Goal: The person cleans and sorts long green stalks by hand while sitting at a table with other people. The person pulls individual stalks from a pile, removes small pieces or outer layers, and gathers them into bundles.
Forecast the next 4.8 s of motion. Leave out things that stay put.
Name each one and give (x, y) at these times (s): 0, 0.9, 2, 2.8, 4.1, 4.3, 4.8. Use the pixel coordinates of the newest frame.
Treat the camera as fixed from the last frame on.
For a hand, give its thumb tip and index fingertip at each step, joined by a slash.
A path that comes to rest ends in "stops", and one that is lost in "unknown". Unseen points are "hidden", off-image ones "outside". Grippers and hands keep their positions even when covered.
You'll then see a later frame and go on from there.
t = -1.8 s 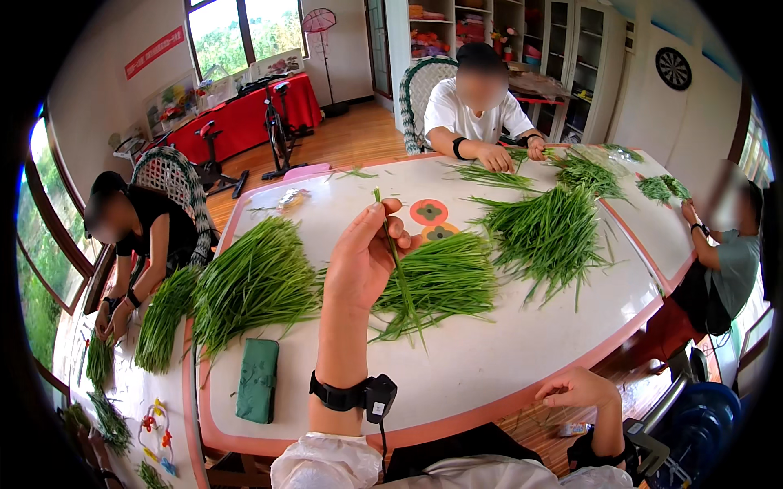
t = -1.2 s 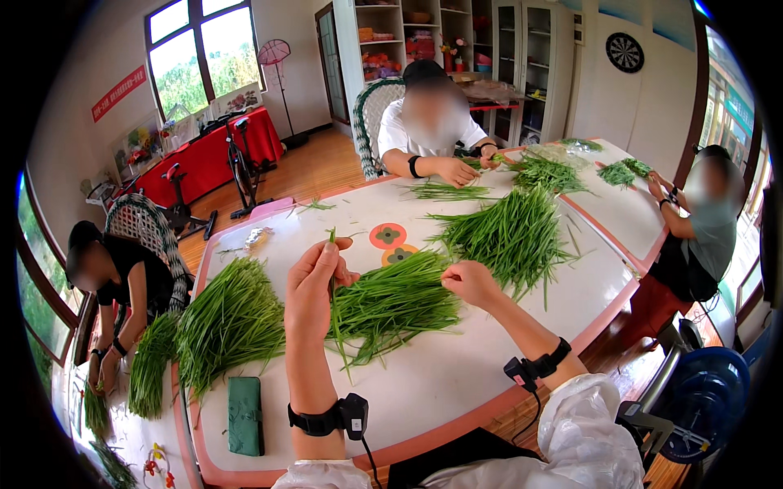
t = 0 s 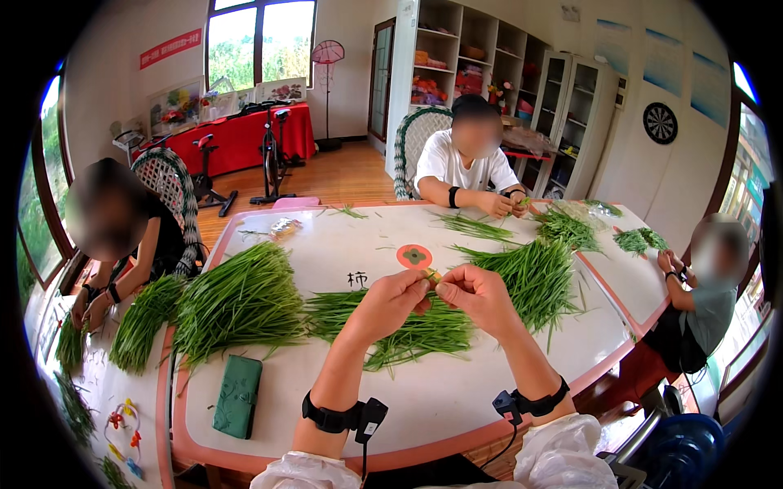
small bunch of green chive stalks: (428, 278) (406, 268) (392, 268) (429, 293) (399, 271) (404, 272) (422, 279)
left hand: (425, 283)/(430, 289) (407, 271)/(417, 281) (396, 267)/(405, 274) (429, 295)/(432, 301) (401, 274)/(409, 280) (406, 275)/(414, 279) (422, 286)/(428, 288)
right hand: (441, 286)/(441, 286) (439, 259)/(434, 258) (463, 325)/(466, 322) (451, 322)/(452, 312) (471, 312)/(472, 315) (466, 310)/(467, 310) (435, 288)/(445, 285)

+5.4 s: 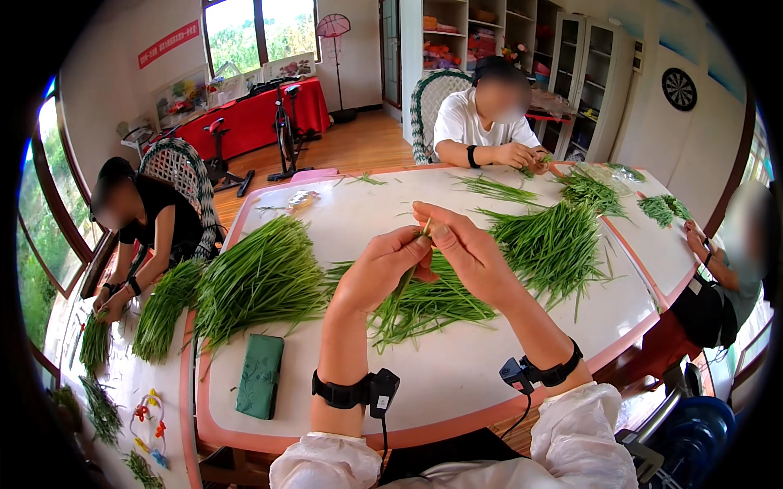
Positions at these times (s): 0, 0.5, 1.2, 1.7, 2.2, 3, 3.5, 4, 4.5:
small bunch of green chive stalks: (405, 279) (390, 272) (407, 273) (405, 272) (412, 273) (422, 276) (427, 266) (420, 271) (416, 278)
left hand: (425, 235)/(437, 242) (372, 207)/(387, 206) (387, 210)/(404, 209) (379, 209)/(395, 205) (390, 211)/(403, 208) (412, 220)/(431, 223) (408, 222)/(427, 227) (415, 223)/(430, 227) (425, 229)/(434, 232)
right hand: (443, 228)/(427, 212) (445, 296)/(445, 293) (438, 285)/(432, 275) (485, 295)/(488, 288) (462, 307)/(462, 299) (436, 288)/(421, 308) (438, 278)/(423, 289) (461, 279)/(448, 282) (442, 275)/(433, 271)

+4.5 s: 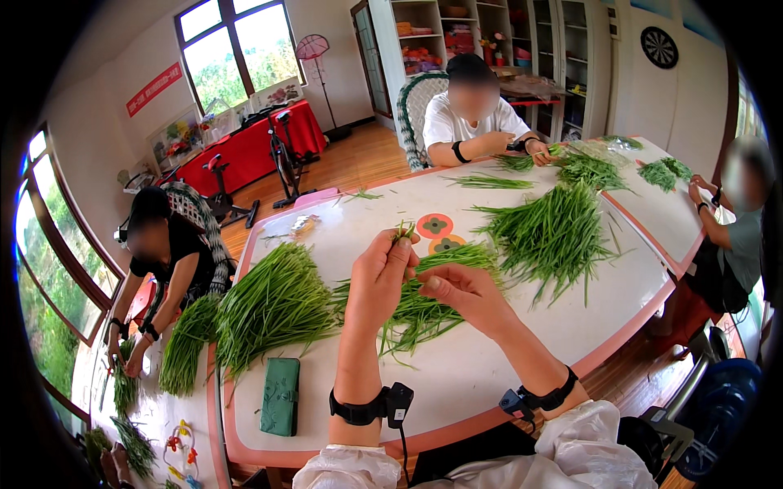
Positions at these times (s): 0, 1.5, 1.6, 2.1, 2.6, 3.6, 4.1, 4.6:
small bunch of green chive stalks: (405, 287) (362, 285) (362, 285) (375, 282) (396, 293) (379, 296) (369, 298) (433, 287)
left hand: (405, 240)/(416, 241) (319, 229)/(332, 219) (317, 229)/(330, 219) (352, 227)/(370, 216) (401, 243)/(417, 248) (392, 249)/(406, 244) (377, 247)/(392, 248) (442, 267)/(444, 269)
right hand: (430, 282)/(423, 278) (580, 385)/(586, 381) (579, 386)/(588, 381) (508, 326)/(512, 318) (491, 313)/(494, 309) (481, 290)/(484, 289) (493, 296)/(496, 297) (466, 291)/(475, 288)

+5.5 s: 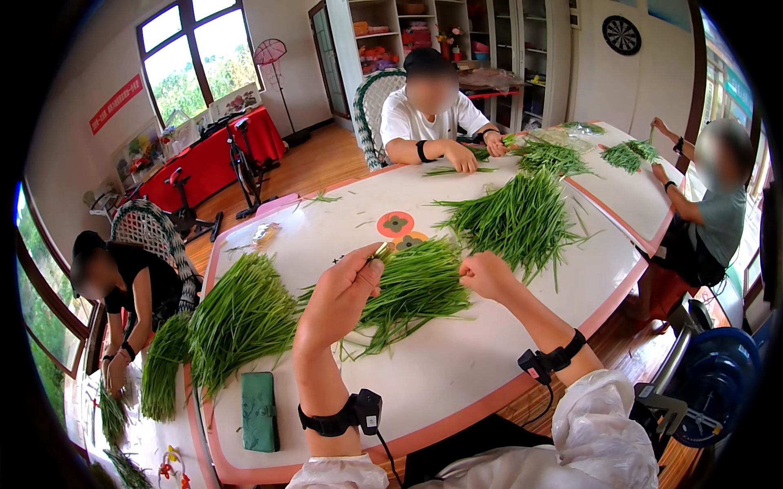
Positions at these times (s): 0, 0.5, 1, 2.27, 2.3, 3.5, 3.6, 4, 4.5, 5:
small bunch of green chive stalks: (365, 287) (358, 293) (380, 297) (377, 302) (378, 302) (385, 289) (375, 291) (340, 295) (333, 295) (354, 292)
left hand: (378, 262)/(387, 251) (376, 259)/(385, 264) (398, 268)/(405, 269) (389, 261)/(400, 267) (388, 261)/(399, 267) (400, 268)/(409, 268) (391, 263)/(401, 262) (349, 257)/(362, 252) (343, 259)/(355, 254) (364, 260)/(375, 255)
right hand: (462, 278)/(466, 275) (466, 275)/(468, 273) (445, 291)/(451, 282) (463, 276)/(463, 274) (465, 278)/(464, 276) (435, 254)/(439, 260) (442, 285)/(450, 285) (445, 323)/(450, 319) (430, 327)/(436, 325) (464, 320)/(466, 315)

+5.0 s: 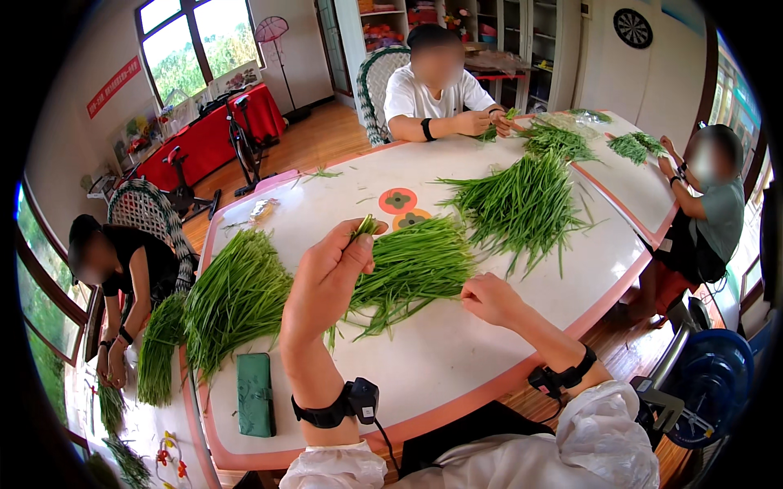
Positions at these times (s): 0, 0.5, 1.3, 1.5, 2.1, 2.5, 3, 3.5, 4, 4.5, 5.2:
small bunch of green chive stalks: (355, 271) (397, 287) (377, 293) (342, 297) (382, 302) (406, 311) (412, 332) (384, 329) (379, 331) (444, 349) (449, 370)
left hand: (367, 237)/(378, 232) (412, 254)/(419, 257) (362, 235)/(380, 238) (304, 224)/(322, 225) (331, 220)/(347, 220) (361, 231)/(376, 234) (382, 250)/(394, 255) (335, 243)/(349, 245) (333, 250)/(347, 250) (416, 280)/(426, 279) (419, 305)/(433, 304)
right hand: (466, 303)/(468, 298) (493, 297)/(489, 287) (455, 284)/(453, 274) (455, 325)/(454, 322) (419, 311)/(407, 307) (417, 332)/(409, 333) (453, 348)/(449, 348) (526, 397)/(518, 397) (521, 405)/(520, 403) (482, 353)/(473, 350) (463, 348)/(458, 351)

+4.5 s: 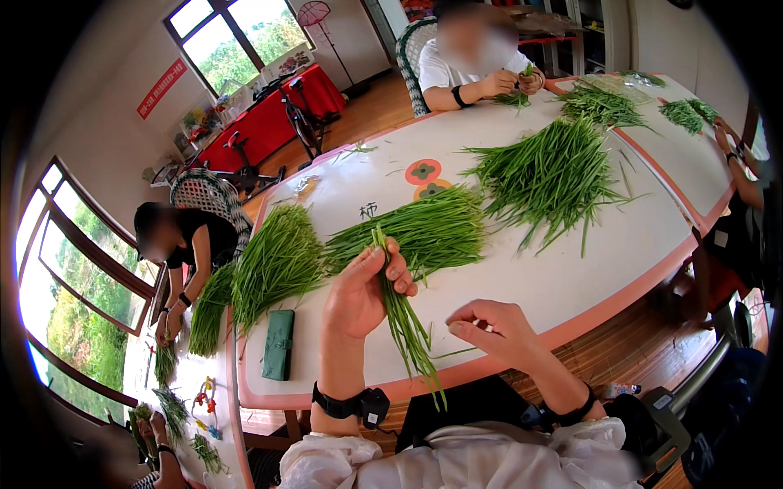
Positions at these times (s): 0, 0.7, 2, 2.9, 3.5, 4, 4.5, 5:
small bunch of green chive stalks: (403, 315) (410, 337) (402, 337) (386, 340) (336, 332) (306, 332) (202, 215) (271, 254)
left hand: (377, 248)/(392, 248) (386, 271)/(402, 272) (372, 277)/(386, 273) (352, 282)/(363, 282) (286, 277)/(294, 272) (249, 280)/(258, 270) (204, 214)/(208, 213) (275, 215)/(272, 212)
right hand: (455, 327)/(455, 323) (439, 319)/(439, 322) (431, 358)/(432, 345) (501, 384)/(504, 377) (525, 387)/(532, 381) (497, 402)/(498, 398) (483, 335)/(487, 334) (486, 332)/(488, 326)

